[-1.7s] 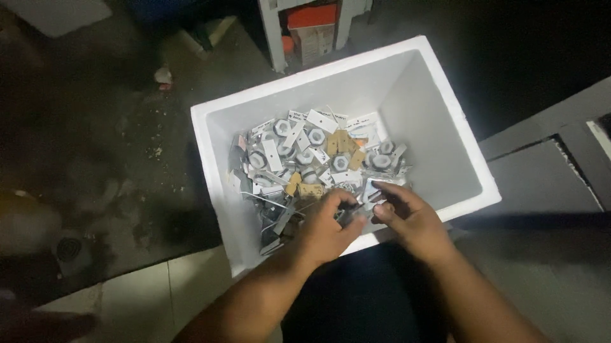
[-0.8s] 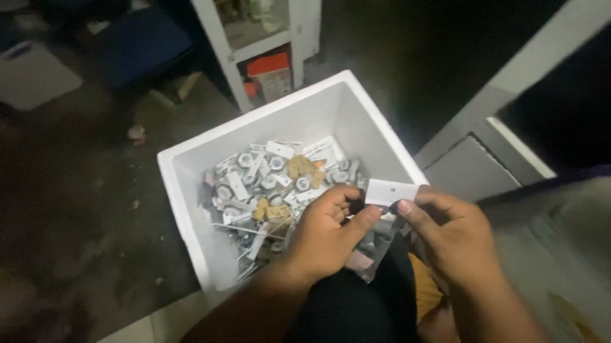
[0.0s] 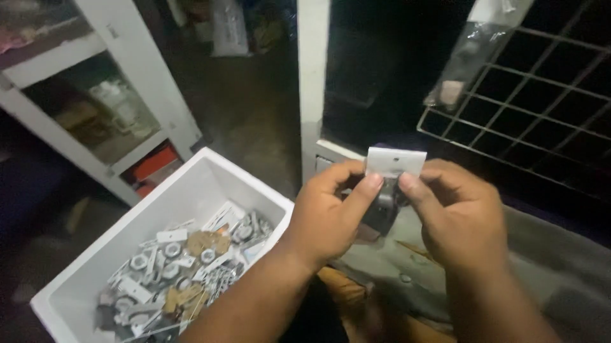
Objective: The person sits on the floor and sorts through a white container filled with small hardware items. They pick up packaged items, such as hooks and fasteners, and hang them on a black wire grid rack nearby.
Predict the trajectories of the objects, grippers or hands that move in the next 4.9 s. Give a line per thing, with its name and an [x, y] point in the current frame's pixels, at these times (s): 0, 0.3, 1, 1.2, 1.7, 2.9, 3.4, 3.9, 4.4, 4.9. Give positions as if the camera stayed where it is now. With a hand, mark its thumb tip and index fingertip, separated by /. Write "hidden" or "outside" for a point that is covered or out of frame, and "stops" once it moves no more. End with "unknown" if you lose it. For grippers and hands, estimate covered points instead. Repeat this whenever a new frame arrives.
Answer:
clear packet of dark fittings with white header card: [386, 193] [464, 111] [481, 59] [482, 47] [478, 45] hidden hidden hidden hidden hidden
left hand: [375, 178]/[381, 176] [453, 86]/[446, 78] [467, 71]/[469, 12] [464, 97]/[470, 43] [459, 112]/[462, 64] [243, 292]/[241, 285] [186, 309]/[187, 298] [132, 331]/[114, 322] [141, 321]/[131, 320] [173, 295]/[173, 289]
right hand: [403, 178]/[400, 183] [489, 83]/[475, 105] [501, 32]/[483, 48] [503, 25]/[488, 39] [491, 23]/[494, 41] [259, 287]/[262, 281] [197, 301]/[195, 296] [215, 288]/[213, 282] [216, 290]/[213, 282] [209, 296]/[197, 265]

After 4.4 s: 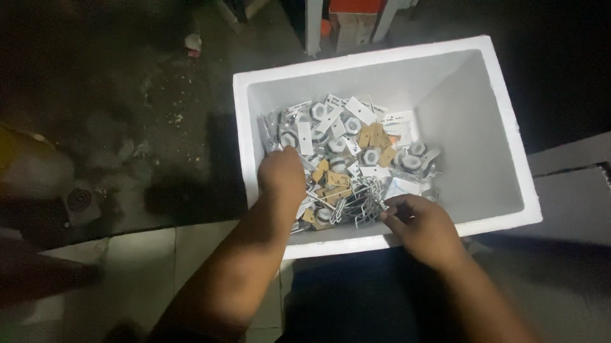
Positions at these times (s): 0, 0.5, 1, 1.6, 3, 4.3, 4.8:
clear packet of dark fittings with white header card: hidden [345, 193] [394, 203] [415, 201] outside hidden hidden
left hand: [297, 174]/[290, 165] [350, 189]/[353, 182] [389, 212]/[400, 186] [407, 230]/[400, 195] outside unknown
right hand: [388, 219]/[386, 206] [386, 225]/[392, 182] [415, 195]/[412, 197] [452, 188]/[438, 198] outside unknown

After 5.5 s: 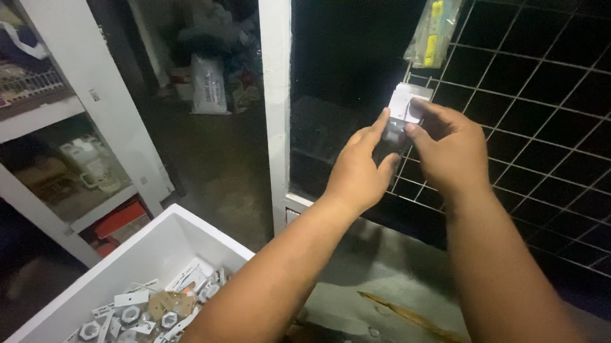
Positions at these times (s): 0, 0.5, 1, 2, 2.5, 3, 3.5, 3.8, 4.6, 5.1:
left hand: [392, 157]/[383, 111] [392, 162]/[387, 117] [389, 178]/[376, 122] [224, 337]/[220, 322] outside outside outside outside outside/[164, 328] [172, 337]/[148, 317]
right hand: [409, 127]/[415, 101] [412, 122]/[416, 100] [393, 160]/[435, 126] [254, 335]/[259, 312] outside [197, 336]/[192, 335] [197, 333]/[193, 330] [199, 331]/[194, 326] [193, 342]/[193, 325] outside/[197, 326]

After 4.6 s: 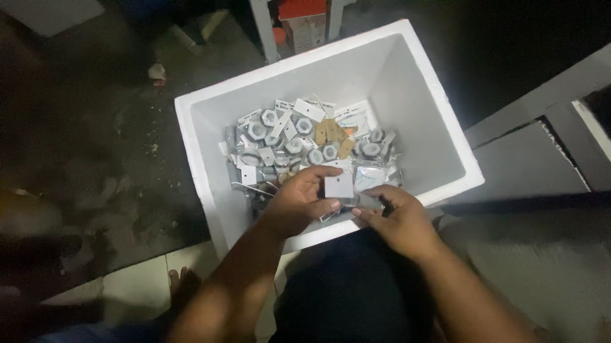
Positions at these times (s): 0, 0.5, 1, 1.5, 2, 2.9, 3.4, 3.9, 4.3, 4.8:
packet of grey pipe sockets with handwritten label: [355, 195] [351, 189] [355, 181] [360, 178] [361, 184] hidden hidden hidden hidden hidden
left hand: [338, 210]/[339, 178] [352, 200]/[329, 156] [340, 188]/[340, 145] [344, 179]/[351, 171] [365, 193]/[356, 182] [283, 180]/[267, 153] [293, 177]/[285, 155] [308, 161]/[301, 135] [286, 164]/[266, 135] [267, 158]/[268, 137]
right hand: [359, 212]/[362, 193] [357, 215]/[365, 196] [358, 211]/[374, 184] [357, 209]/[375, 185] [370, 206]/[374, 187] [367, 197]/[369, 182] [447, 130]/[430, 129] [353, 176]/[366, 156] [353, 179]/[367, 161] [347, 183]/[361, 167]

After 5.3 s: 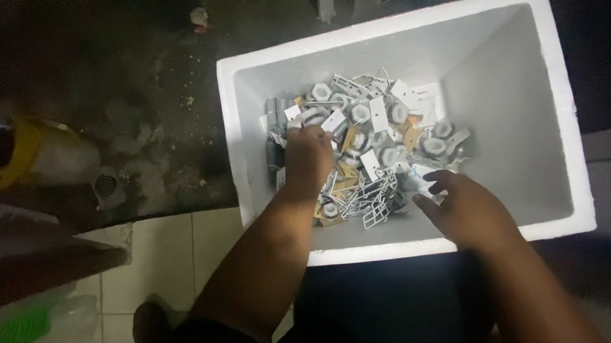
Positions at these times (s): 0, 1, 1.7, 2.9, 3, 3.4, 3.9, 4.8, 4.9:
left hand: [327, 132]/[324, 135] [363, 209]/[393, 157] [354, 193]/[356, 177] [326, 142]/[308, 121] [332, 141]/[314, 123] [324, 126]/[327, 122] [359, 153]/[347, 129] [304, 130]/[277, 105] [294, 127]/[271, 110]
right hand: [413, 197]/[428, 183] [408, 207]/[416, 177] [417, 212]/[413, 192] [414, 222]/[399, 188] [415, 220]/[397, 205] [422, 223]/[402, 179] [420, 224]/[403, 182] [416, 219]/[408, 195] [412, 217]/[405, 193]

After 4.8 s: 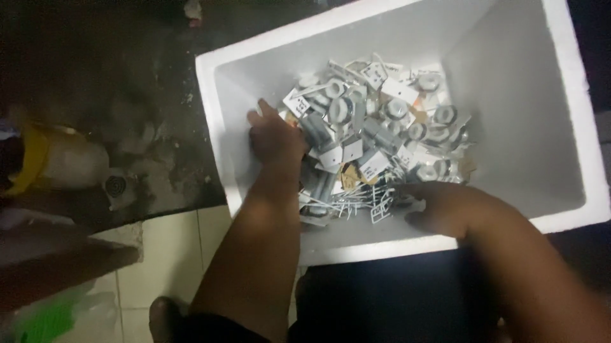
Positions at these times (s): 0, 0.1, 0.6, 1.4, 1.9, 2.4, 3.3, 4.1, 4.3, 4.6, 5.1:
clear packet of dark fittings with wide white card and pink tag: hidden hidden [306, 141] [413, 170] [352, 197] [362, 232] outside hidden hidden hidden hidden
left hand: [291, 126]/[260, 103] [282, 123]/[257, 107] [317, 126]/[305, 127] [403, 179]/[395, 149] [328, 185]/[329, 190] [340, 234]/[328, 221] outside unknown
right hand: [408, 215]/[401, 188] [405, 212]/[399, 187] [405, 203]/[399, 175] [409, 171]/[411, 174] [363, 192]/[361, 181] [387, 200]/[379, 211] outside unknown

